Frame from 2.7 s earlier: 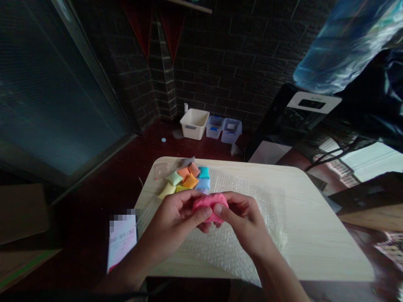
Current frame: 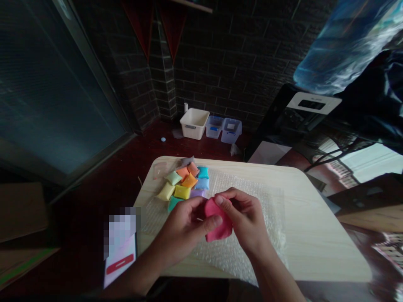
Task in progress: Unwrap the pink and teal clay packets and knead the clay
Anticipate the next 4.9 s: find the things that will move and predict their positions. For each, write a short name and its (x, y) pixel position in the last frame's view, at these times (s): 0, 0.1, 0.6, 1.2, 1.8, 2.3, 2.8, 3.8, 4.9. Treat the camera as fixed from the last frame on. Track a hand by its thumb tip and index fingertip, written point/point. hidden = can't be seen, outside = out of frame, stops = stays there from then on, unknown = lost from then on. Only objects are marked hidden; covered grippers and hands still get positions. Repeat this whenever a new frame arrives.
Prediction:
pink clay: (218, 220) (219, 219) (206, 211) (212, 201) (214, 198) (210, 205) (210, 205) (208, 205) (202, 206)
left hand: (222, 217)/(218, 216) (222, 216)/(217, 222) (208, 198)/(208, 203) (214, 205)/(211, 210) (215, 206)/(215, 202) (209, 202)/(209, 199) (219, 217)/(215, 215) (205, 195)/(202, 213) (204, 194)/(204, 201)
right hand: (215, 198)/(214, 202) (216, 197)/(216, 201) (211, 208)/(210, 211) (209, 208)/(207, 206) (213, 198)/(212, 206) (210, 207)/(211, 213) (206, 204)/(208, 215) (211, 201)/(215, 224) (207, 205)/(212, 227)

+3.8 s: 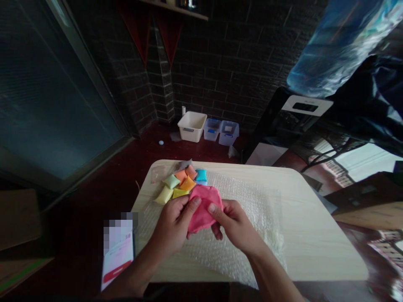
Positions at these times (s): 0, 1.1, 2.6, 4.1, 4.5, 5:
pink clay: (203, 209) (197, 210) (209, 204) (214, 205) (216, 229) (214, 216)
left hand: (200, 198)/(197, 217) (199, 198)/(200, 205) (214, 215)/(208, 198) (211, 206)/(212, 199) (216, 221)/(204, 197) (212, 209)/(212, 201)
right hand: (206, 205)/(210, 227) (202, 208)/(208, 231) (216, 193)/(215, 207) (222, 189)/(220, 201) (207, 212)/(204, 213) (216, 191)/(213, 199)

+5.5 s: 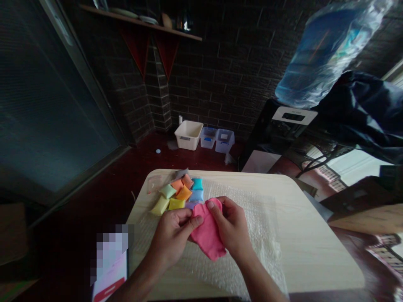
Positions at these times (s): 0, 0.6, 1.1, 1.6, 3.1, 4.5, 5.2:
pink clay: (208, 230) (206, 241) (205, 233) (206, 225) (204, 234) (203, 241) (205, 245)
left hand: (205, 217)/(204, 225) (211, 225)/(204, 234) (205, 216)/(208, 221) (204, 217)/(206, 209) (201, 210)/(204, 215) (205, 215)/(204, 227) (203, 215)/(201, 227)
right hand: (210, 202)/(208, 210) (202, 221)/(204, 205) (207, 211)/(206, 214) (208, 211)/(203, 212) (206, 211)/(206, 227) (204, 212)/(202, 222) (206, 206)/(208, 225)

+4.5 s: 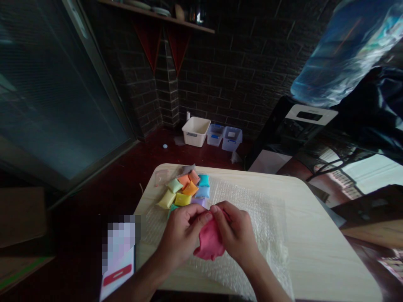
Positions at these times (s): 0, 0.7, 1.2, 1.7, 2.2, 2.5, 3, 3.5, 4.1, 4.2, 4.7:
pink clay: (210, 237) (212, 241) (208, 239) (209, 239) (203, 231) (203, 233) (197, 220) (202, 217) stops
left hand: (213, 211)/(211, 223) (211, 211)/(208, 223) (205, 204)/(205, 218) (205, 206)/(206, 218) (197, 199)/(200, 216) (200, 202)/(205, 214) (189, 192)/(195, 197) (192, 194)/(202, 197) (197, 197)/(200, 209) (190, 195)/(198, 201) (188, 192)/(197, 196)
right hand: (212, 209)/(209, 218) (214, 203)/(216, 222) (215, 203)/(214, 223) (214, 202)/(213, 222) (215, 201)/(206, 209) (211, 203)/(208, 222) (194, 211)/(193, 214) (214, 199)/(213, 221) (214, 197)/(208, 216) (213, 198)/(208, 218) (218, 196)/(212, 215)

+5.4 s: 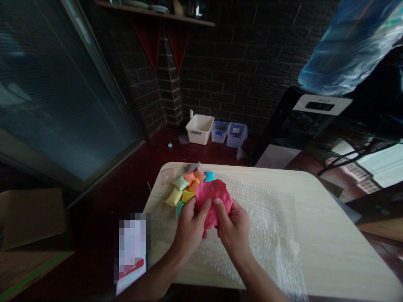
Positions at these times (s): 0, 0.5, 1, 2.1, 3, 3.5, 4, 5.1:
pink clay: (213, 202) (208, 202) (209, 200) (214, 203) (206, 217) (207, 222) (199, 216) (208, 207)
left hand: (211, 199)/(209, 210) (197, 193)/(203, 199) (199, 195)/(201, 203) (201, 197)/(204, 210) (195, 198)/(212, 187) (193, 229)/(201, 187) (181, 184)/(213, 184) (200, 187)/(205, 183)
right hand: (216, 199)/(216, 214) (206, 209)/(207, 219) (199, 221)/(201, 219) (209, 208)/(214, 217) (191, 241)/(192, 199) (183, 262)/(186, 202) (225, 206)/(222, 184) (228, 193)/(225, 211)

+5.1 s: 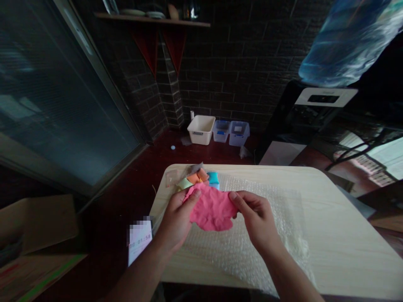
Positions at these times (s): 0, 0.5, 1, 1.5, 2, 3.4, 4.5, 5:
pink clay: (212, 207) (211, 219) (218, 213) (226, 221) (221, 224) stops
left hand: (203, 188)/(208, 184) (207, 192)/(212, 188) (212, 197)/(216, 201) (216, 201)/(220, 207) (220, 206)/(221, 209) (219, 207)/(218, 211) (223, 210)/(225, 210) (221, 207)/(223, 208)
right hand: (231, 193)/(229, 211) (220, 203)/(222, 220) (227, 196)/(224, 208) (223, 204)/(223, 205) (222, 203)/(218, 205) (221, 205)/(218, 198) (224, 205)/(223, 207) (224, 204)/(223, 208)

